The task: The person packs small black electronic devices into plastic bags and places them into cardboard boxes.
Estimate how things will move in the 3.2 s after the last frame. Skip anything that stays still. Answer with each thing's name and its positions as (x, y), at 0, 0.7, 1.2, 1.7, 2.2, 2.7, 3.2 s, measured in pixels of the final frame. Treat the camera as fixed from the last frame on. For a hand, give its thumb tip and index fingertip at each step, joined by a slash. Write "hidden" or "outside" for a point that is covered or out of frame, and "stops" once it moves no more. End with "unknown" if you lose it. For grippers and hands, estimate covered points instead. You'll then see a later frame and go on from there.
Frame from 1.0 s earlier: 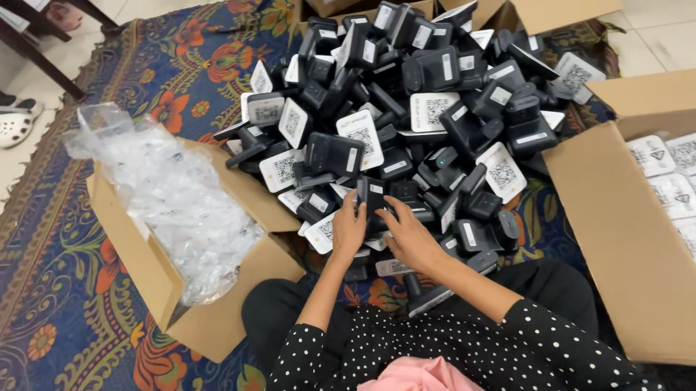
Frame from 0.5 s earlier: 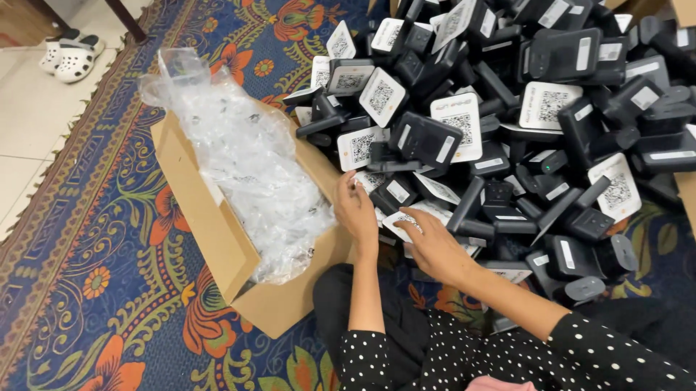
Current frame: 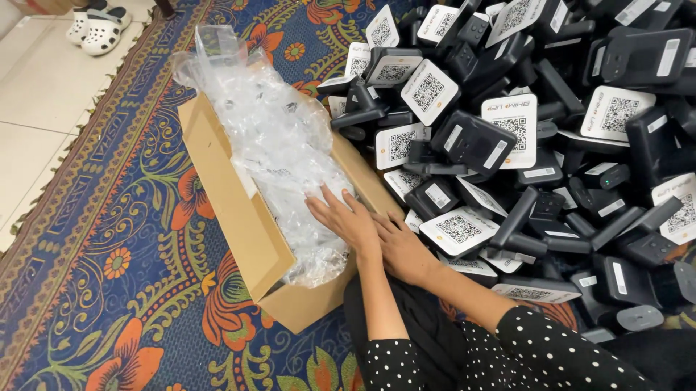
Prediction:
clear plastic bag: hidden (438, 129) (509, 207) (511, 213) (511, 227) (500, 235) (474, 205)
left hand: (344, 192)/(325, 179) (450, 205)/(458, 196) (463, 225)/(463, 208) (450, 216)/(446, 197) (449, 193)/(445, 198) (424, 192)/(424, 189) (394, 191)/(391, 182)
right hand: (376, 260)/(359, 230) (479, 263)/(476, 239) (597, 219)/(588, 205) (588, 213)/(572, 210) (566, 254)/(532, 249) (575, 246)/(543, 207) (567, 224)/(545, 196)

